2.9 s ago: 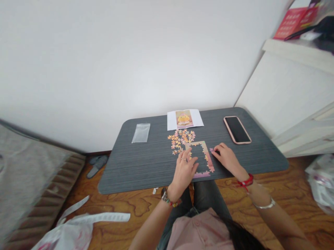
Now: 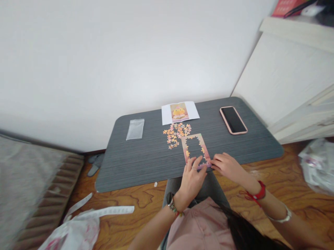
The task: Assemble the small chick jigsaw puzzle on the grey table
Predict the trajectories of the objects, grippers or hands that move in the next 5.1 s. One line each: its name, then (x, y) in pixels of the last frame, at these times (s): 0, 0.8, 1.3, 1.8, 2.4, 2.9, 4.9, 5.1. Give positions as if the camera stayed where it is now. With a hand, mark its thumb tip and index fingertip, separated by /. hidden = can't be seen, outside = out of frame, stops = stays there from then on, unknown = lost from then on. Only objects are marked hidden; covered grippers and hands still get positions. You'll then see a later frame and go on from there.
left hand: (204, 173)/(208, 167) (206, 173)/(209, 166) (206, 172)/(209, 166) (206, 170)/(209, 167) (187, 160)/(184, 144) (187, 161)/(185, 146) (172, 126)/(172, 128) (170, 126)/(171, 128)
right hand: (212, 166)/(211, 165) (213, 166)/(211, 165) (214, 167)/(210, 165) (213, 170)/(210, 164) (207, 159)/(199, 139) (207, 160)/(199, 140) (184, 125)/(181, 125) (184, 127)/(182, 127)

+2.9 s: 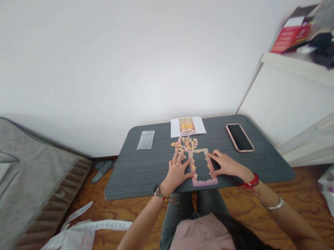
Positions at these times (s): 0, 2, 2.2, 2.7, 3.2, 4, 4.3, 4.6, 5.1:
left hand: (193, 176)/(192, 159) (180, 138)/(180, 140) (178, 139)/(179, 140) (179, 141)/(181, 142) (179, 142)/(180, 140) (190, 142)/(190, 142) (187, 138)/(189, 139) (188, 135)/(189, 134) (189, 133)/(190, 132)
right hand: (213, 176)/(206, 154) (191, 139)/(188, 139) (192, 140)/(189, 140) (194, 140)/(192, 140) (194, 142)/(195, 141) (192, 144)/(193, 143) (191, 141)/(191, 137) (192, 137)/(191, 134) (194, 134)/(191, 132)

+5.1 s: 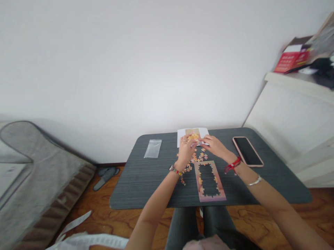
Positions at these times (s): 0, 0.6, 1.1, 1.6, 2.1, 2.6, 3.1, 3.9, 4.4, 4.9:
beige jigsaw piece: (199, 143) (199, 140) (199, 142) (209, 173) (211, 170) (209, 163) stops
left hand: (196, 143)/(197, 143) (195, 141)/(196, 141) (196, 144)/(197, 144) (205, 177)/(206, 178) (208, 175)/(207, 172) (208, 167)/(209, 165) (208, 167)/(208, 165) (207, 166)/(208, 167) (207, 164)/(208, 168) (184, 160)/(185, 158)
right hand: (201, 145)/(198, 143) (201, 141)/(200, 143) (202, 143)/(201, 144) (210, 172)/(209, 174) (211, 167)/(212, 171) (208, 162)/(209, 165) (214, 165)/(210, 166) (213, 168)/(212, 170) (214, 171)/(211, 171) (213, 153)/(209, 154)

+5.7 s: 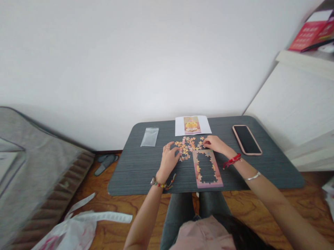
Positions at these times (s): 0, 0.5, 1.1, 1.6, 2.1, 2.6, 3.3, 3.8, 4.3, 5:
right hand: (205, 145)/(204, 146) (206, 141)/(203, 140) (204, 138)/(202, 138) (202, 141)/(201, 143) (196, 143)/(195, 143) (204, 147)/(203, 148) (210, 146)/(208, 147) (207, 146)/(206, 147) (204, 145)/(204, 145) (202, 148)/(203, 149)

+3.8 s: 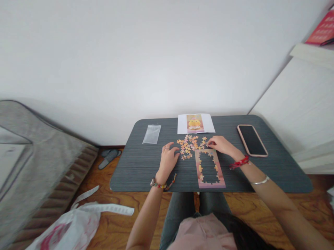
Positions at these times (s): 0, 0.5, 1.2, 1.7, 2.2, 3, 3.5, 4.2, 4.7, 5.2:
left hand: (177, 154)/(179, 150) (177, 153)/(179, 150) (178, 154)/(179, 152) (176, 155)/(179, 152) (176, 154)/(179, 151) (174, 156)/(176, 153) (179, 156)/(180, 153) (182, 158)/(183, 156) (174, 154)/(175, 151) (181, 150)/(182, 148)
right hand: (210, 146)/(208, 146) (207, 144)/(207, 144) (204, 147)/(205, 148) (203, 146)/(202, 147) (206, 146)/(203, 148) (208, 148)/(207, 150) (200, 153)/(196, 149) (204, 157)/(201, 157) (201, 150)/(200, 150) (210, 143)/(208, 142)

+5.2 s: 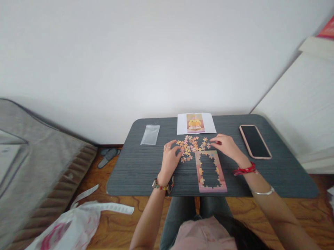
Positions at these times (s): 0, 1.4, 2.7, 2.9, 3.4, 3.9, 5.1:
pale pink jigsaw piece: (208, 146) (208, 146) (207, 144) (209, 140) (207, 134) (207, 136) (206, 154)
left hand: (181, 151)/(181, 149) (185, 146)/(186, 144) (203, 145)/(204, 145) (206, 141)/(207, 140) (203, 135)/(203, 135) (202, 136)/(203, 136) (203, 155)/(204, 157)
right hand: (211, 144)/(209, 143) (211, 144)/(209, 143) (212, 144)/(211, 146) (212, 141)/(212, 142) (210, 134)/(209, 135) (210, 135)/(209, 138) (209, 155)/(209, 157)

